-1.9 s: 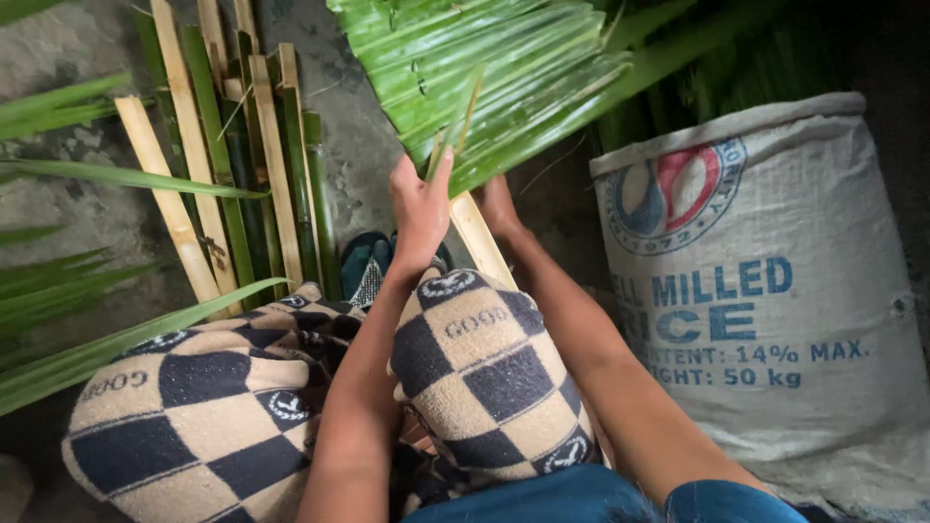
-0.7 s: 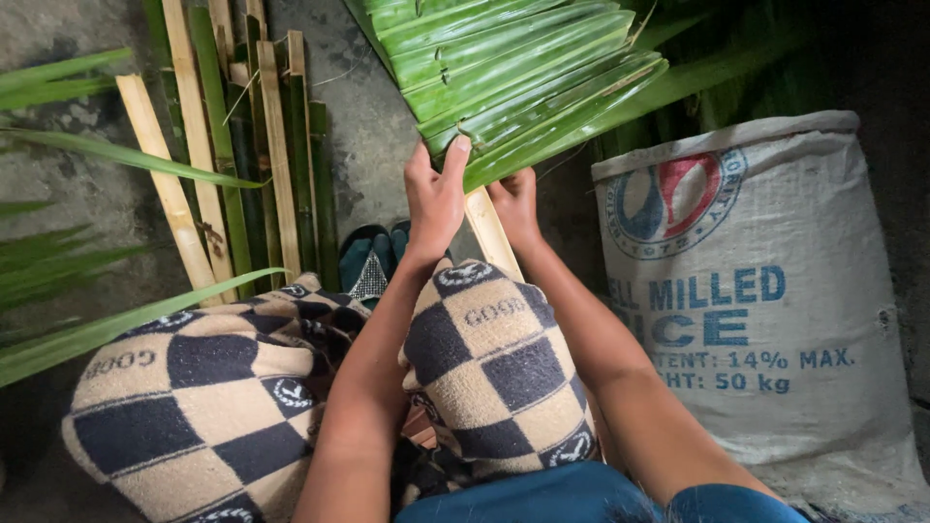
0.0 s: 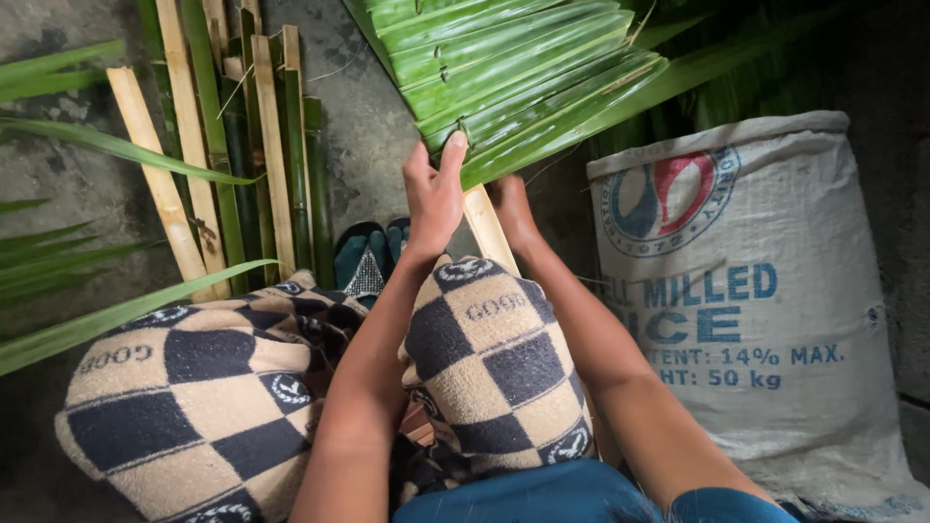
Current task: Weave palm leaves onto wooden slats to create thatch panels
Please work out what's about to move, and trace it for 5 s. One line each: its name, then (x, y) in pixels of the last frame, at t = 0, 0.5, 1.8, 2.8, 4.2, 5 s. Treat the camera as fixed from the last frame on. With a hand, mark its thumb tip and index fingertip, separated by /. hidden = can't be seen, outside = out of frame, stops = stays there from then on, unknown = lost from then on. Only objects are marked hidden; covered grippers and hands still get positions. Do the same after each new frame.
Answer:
thin stitching strip: hidden hidden hidden (565, 162) (549, 191) (566, 156)
right hand: (469, 191)/(469, 175) (481, 175)/(472, 165) (497, 185)/(487, 177) (476, 156)/(474, 162) (711, 234)/(710, 230) (743, 178)/(745, 180)

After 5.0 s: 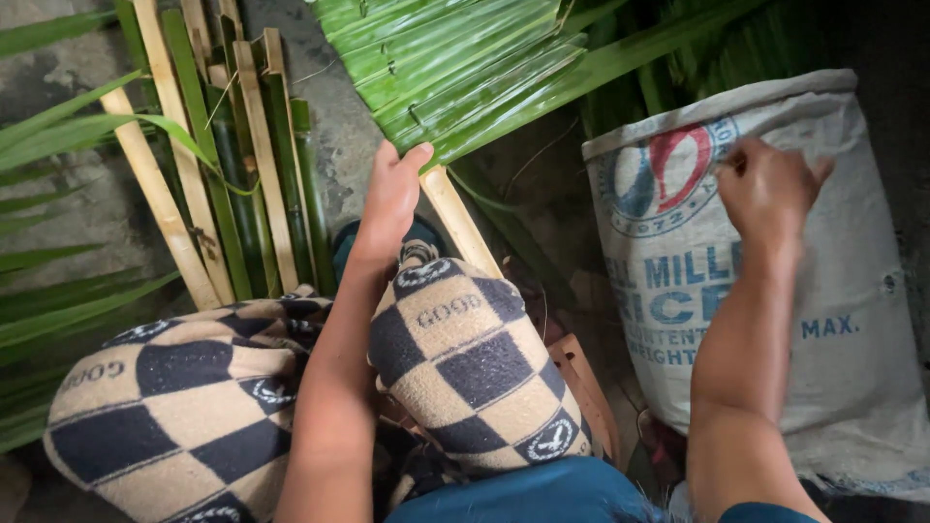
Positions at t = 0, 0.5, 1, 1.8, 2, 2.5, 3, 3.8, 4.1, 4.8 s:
palm leaf thatch panel on a wooden slat: (439, 73) (443, 72) (439, 66) (435, 67) (438, 65) (433, 58) (433, 52) (432, 56) (427, 51) (414, 29)
long green palm leaf: (511, 232) (511, 232) (490, 225) (786, 308) (782, 284) (743, 54) (658, 42) (792, 188) (867, 114) (327, 169)
thin stitching strip: (541, 154) (543, 163) (528, 179) (528, 179) (528, 179) (528, 179) (528, 179) hidden hidden hidden
left hand: (421, 150)/(426, 139) (427, 146)/(425, 133) (424, 143)/(419, 128) (419, 144)/(421, 141) (421, 145)/(424, 131) (423, 138)/(426, 130) (415, 133)/(421, 122) (416, 130)/(415, 119) (411, 133)/(414, 121) (400, 143)/(390, 129)
right hand: (731, 164)/(734, 166) (528, 204)/(526, 199) (498, 240)/(510, 214) (844, 401)/(828, 361) unknown

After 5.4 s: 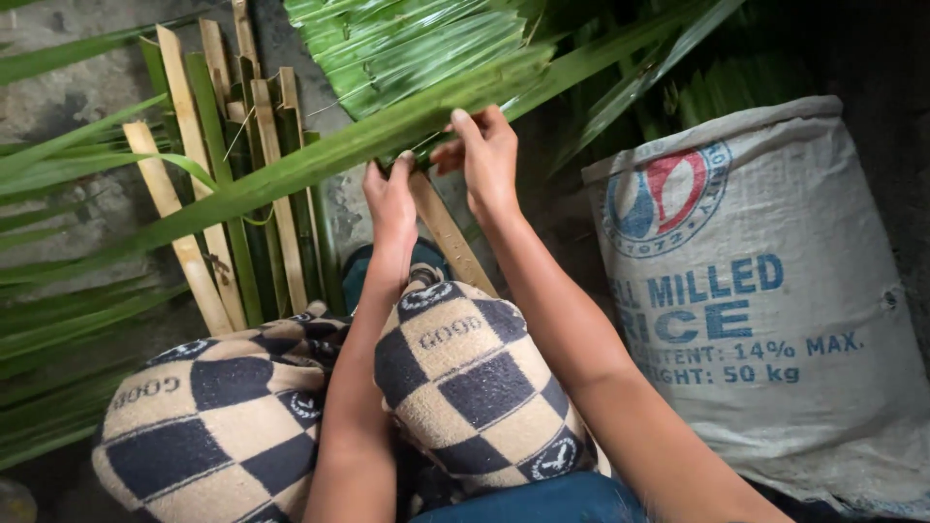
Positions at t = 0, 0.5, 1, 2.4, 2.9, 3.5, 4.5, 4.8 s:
palm leaf thatch panel on a wooden slat: (407, 58) (405, 62) (411, 60) (405, 67) (421, 78) (418, 85) stops
long green palm leaf: (312, 163) (363, 192) (306, 245) (295, 227) (301, 215) (303, 221) stops
left hand: (411, 151)/(403, 145) (399, 158)/(393, 148) (406, 155)/(384, 145) (385, 163)/(388, 148) (378, 169)/(396, 151) (388, 166)/(400, 155) (379, 166)/(405, 167) (390, 167)/(388, 162)
right hand: (464, 109)/(463, 117) (515, 120)/(517, 74) (495, 122)/(491, 132) (471, 107)/(476, 118) (473, 107)/(474, 105) (468, 107)/(470, 103) (426, 133)/(468, 110) (401, 148)/(416, 144)

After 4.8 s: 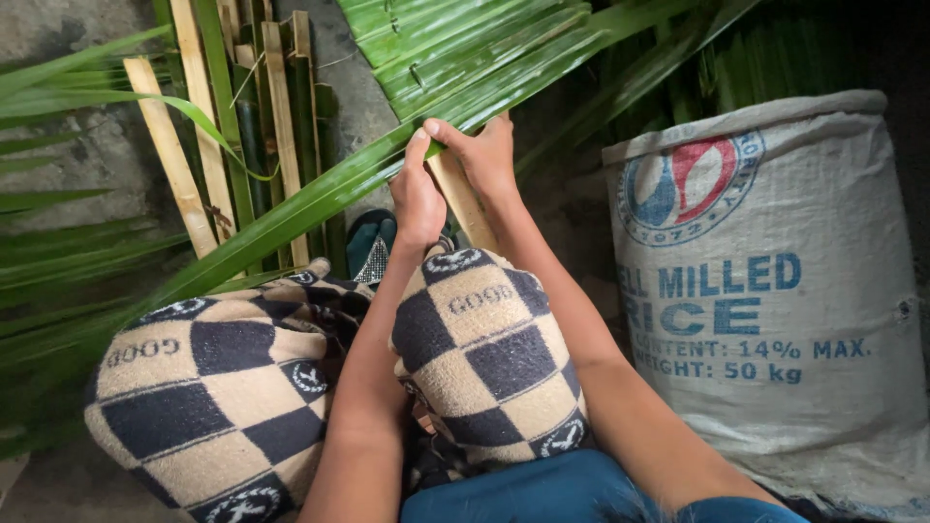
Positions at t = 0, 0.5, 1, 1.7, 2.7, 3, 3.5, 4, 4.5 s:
long green palm leaf: (334, 186) (342, 178) (339, 181) (335, 182) (348, 189) (347, 190) (451, 118) (484, 109) (497, 103)
left hand: (427, 136)/(423, 131) (424, 128)/(416, 124) (418, 129)/(409, 126) (418, 125)/(408, 126) (430, 190)/(409, 155) (439, 176)/(406, 143) (442, 145)/(426, 131) (438, 115)/(428, 110) (443, 115)/(432, 114)
right hand: (438, 119)/(450, 118) (440, 131)/(443, 130) (447, 138)/(450, 127) (443, 114)/(446, 125) (440, 113)/(450, 119) (440, 114)/(452, 118) (443, 107)/(453, 111) (443, 111)/(453, 116) (483, 146)/(484, 111)

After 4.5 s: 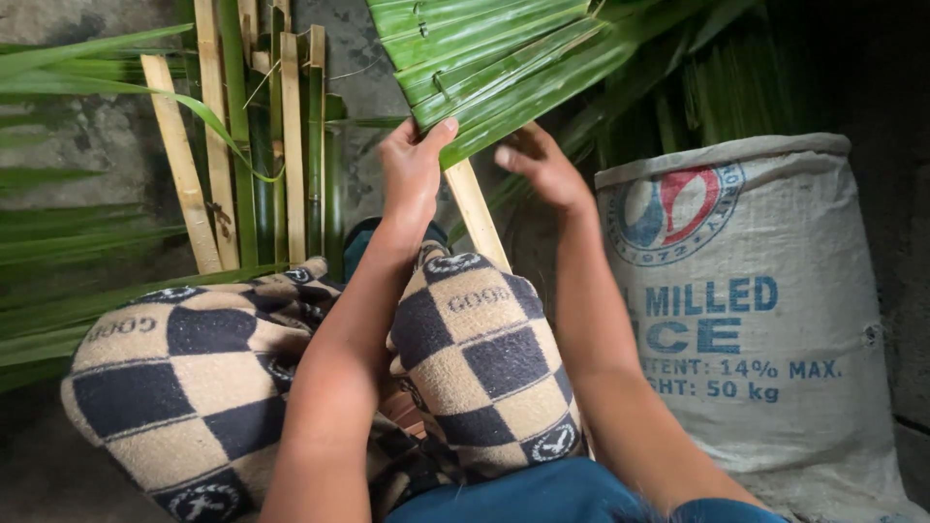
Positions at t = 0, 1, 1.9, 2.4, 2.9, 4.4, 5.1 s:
palm leaf thatch panel on a wooden slat: (487, 64) (480, 65) (488, 64) (488, 62) (485, 62) (486, 92) (488, 90)
long green palm leaf: (509, 113) (521, 111) (528, 110) (524, 109) (530, 111) (546, 160) (540, 153)
left hand: (456, 120)/(445, 120) (447, 124)/(450, 119) (450, 121)/(450, 117) (448, 121)/(450, 121) (451, 125)/(453, 122) (468, 175)/(459, 167) (456, 171)/(457, 162)
right hand: (492, 154)/(494, 121) (567, 99)/(589, 68) (585, 105)/(600, 69) (597, 163)/(598, 138) unknown

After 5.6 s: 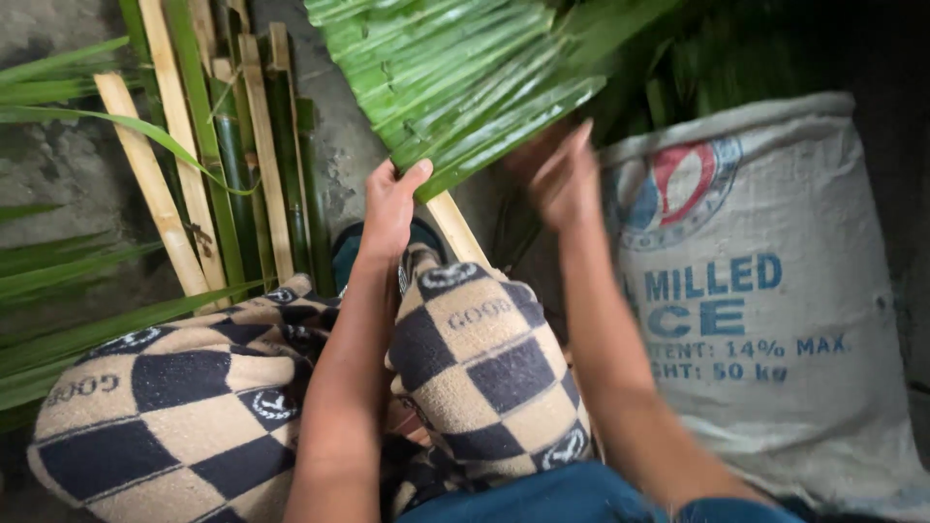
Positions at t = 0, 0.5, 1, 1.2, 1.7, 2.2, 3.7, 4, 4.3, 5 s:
left hand: (426, 163)/(427, 157) (411, 143)/(403, 141) (428, 126)/(363, 97) (430, 128)/(365, 98) (384, 120)/(388, 134) (441, 145)/(422, 144) (429, 151)/(422, 159) (440, 153)/(431, 154) (445, 165)/(436, 160) (410, 142)/(420, 168)
right hand: (563, 133)/(551, 117) (448, 150)/(450, 160) (454, 163)/(449, 168) (461, 155)/(451, 167) (453, 150)/(459, 158) (455, 141)/(463, 149) (452, 141)/(466, 137) (446, 149)/(460, 150) (448, 148)/(460, 150) (454, 139)/(475, 135)

